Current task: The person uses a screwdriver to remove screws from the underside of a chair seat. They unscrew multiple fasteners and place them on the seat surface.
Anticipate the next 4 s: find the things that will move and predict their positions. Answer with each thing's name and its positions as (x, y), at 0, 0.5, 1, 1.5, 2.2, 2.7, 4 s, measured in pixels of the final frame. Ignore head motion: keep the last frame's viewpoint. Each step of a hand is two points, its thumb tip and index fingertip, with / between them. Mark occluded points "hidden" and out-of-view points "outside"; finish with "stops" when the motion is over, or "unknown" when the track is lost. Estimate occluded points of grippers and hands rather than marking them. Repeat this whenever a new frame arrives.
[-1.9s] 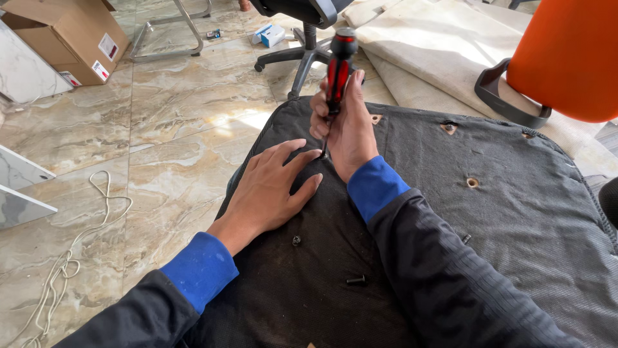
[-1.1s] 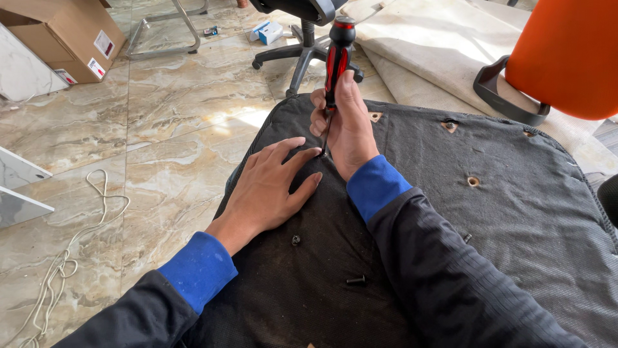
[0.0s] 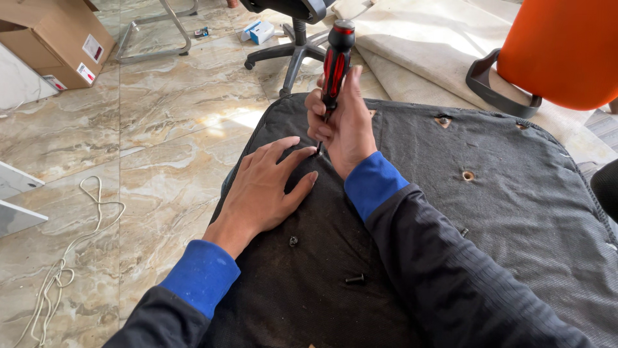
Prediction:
red and black screwdriver: (333, 79) (335, 74) (342, 74) (343, 74) (320, 84) (320, 79) (331, 83)
right hand: (361, 66)/(320, 83) (361, 71)/(324, 85) (363, 66)/(322, 87) (366, 72)/(333, 89) (345, 71)/(310, 105) (326, 76)/(317, 68) (368, 47)/(322, 67)

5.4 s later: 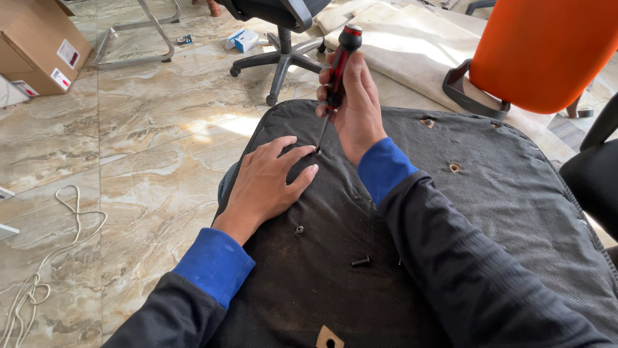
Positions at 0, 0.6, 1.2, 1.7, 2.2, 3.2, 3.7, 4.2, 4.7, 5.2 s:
right hand: (360, 54)/(328, 60) (374, 56)/(334, 62) (367, 54)/(319, 69) (359, 57)/(333, 64) (362, 50)/(316, 66) (351, 56)/(321, 65) (372, 51)/(323, 66) (358, 55)/(333, 66) (374, 49)/(323, 63) (365, 52)/(337, 62)

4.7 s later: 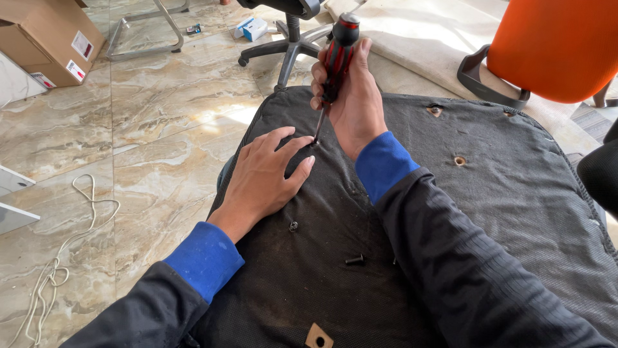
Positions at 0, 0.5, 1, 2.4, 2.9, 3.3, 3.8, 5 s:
left hand: (310, 163)/(309, 138) (310, 163)/(308, 139) (311, 163)/(309, 138) (311, 163)/(309, 138) (311, 162)/(309, 138) (311, 163)/(309, 139) (311, 163)/(310, 140) (314, 150)/(308, 144)
right hand: (370, 37)/(319, 53) (361, 40)/(334, 52) (368, 44)/(319, 62) (368, 45)/(323, 61) (375, 44)/(331, 53) (366, 52)/(333, 52) (380, 43)/(330, 61) (369, 48)/(324, 59)

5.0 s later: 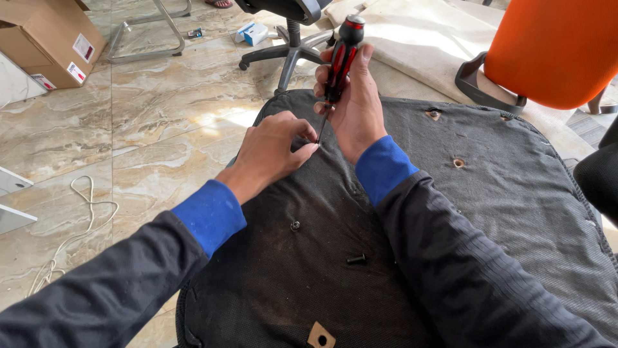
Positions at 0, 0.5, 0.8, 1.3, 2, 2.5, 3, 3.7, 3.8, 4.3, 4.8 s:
left hand: (315, 149)/(309, 143) (317, 147)/(308, 138) (319, 148)/(308, 137) (318, 147)/(308, 139) (318, 147)/(309, 138) (317, 147)/(311, 125) (335, 153)/(309, 116) stops

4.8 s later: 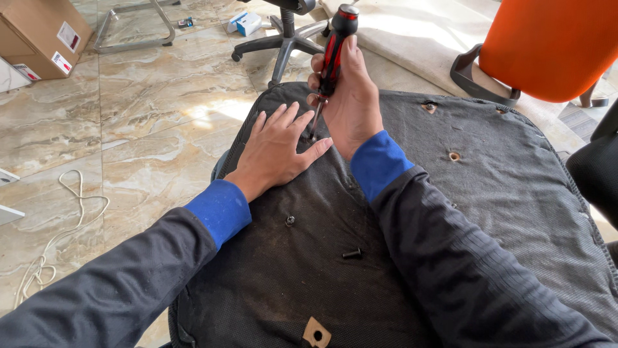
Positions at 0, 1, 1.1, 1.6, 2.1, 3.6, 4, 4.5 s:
red and black screwdriver: (332, 64) (338, 64) (340, 64) (338, 63) (337, 65) (370, 97) (358, 101) (356, 103)
left hand: (329, 145)/(309, 111) (328, 145)/(309, 110) (328, 145)/(308, 111) (329, 144)/(309, 111) (329, 145)/(309, 111) (311, 142)/(295, 137) (309, 142)/(296, 137) (310, 140)/(305, 139)
right hand: (358, 43)/(332, 53) (370, 38)/(323, 53) (373, 40)/(328, 51) (370, 42)/(334, 54) (371, 42)/(324, 57) (361, 68)/(356, 89) (339, 98)/(352, 113) (338, 101)/(353, 115)

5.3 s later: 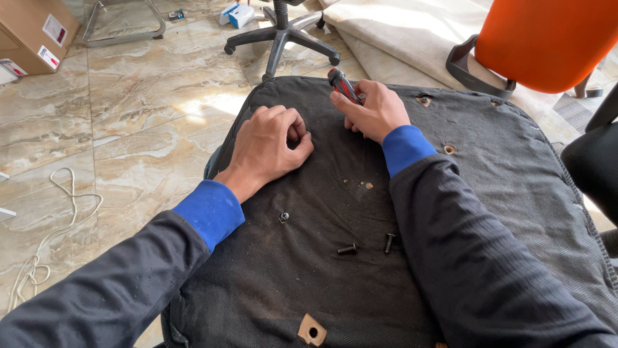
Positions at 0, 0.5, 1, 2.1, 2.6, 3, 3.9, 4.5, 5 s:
small black screw: (306, 134) (305, 132) (307, 131) (305, 133) (301, 129) (301, 127) (313, 130) (323, 146) hidden
left hand: (309, 140)/(296, 138) (308, 137)/(297, 132) (308, 135)/(299, 132) (308, 138)/(296, 134) (306, 133)/(293, 127) (304, 132)/(296, 121) (312, 136)/(311, 126) (321, 156)/(322, 146) (340, 178)/(338, 157)

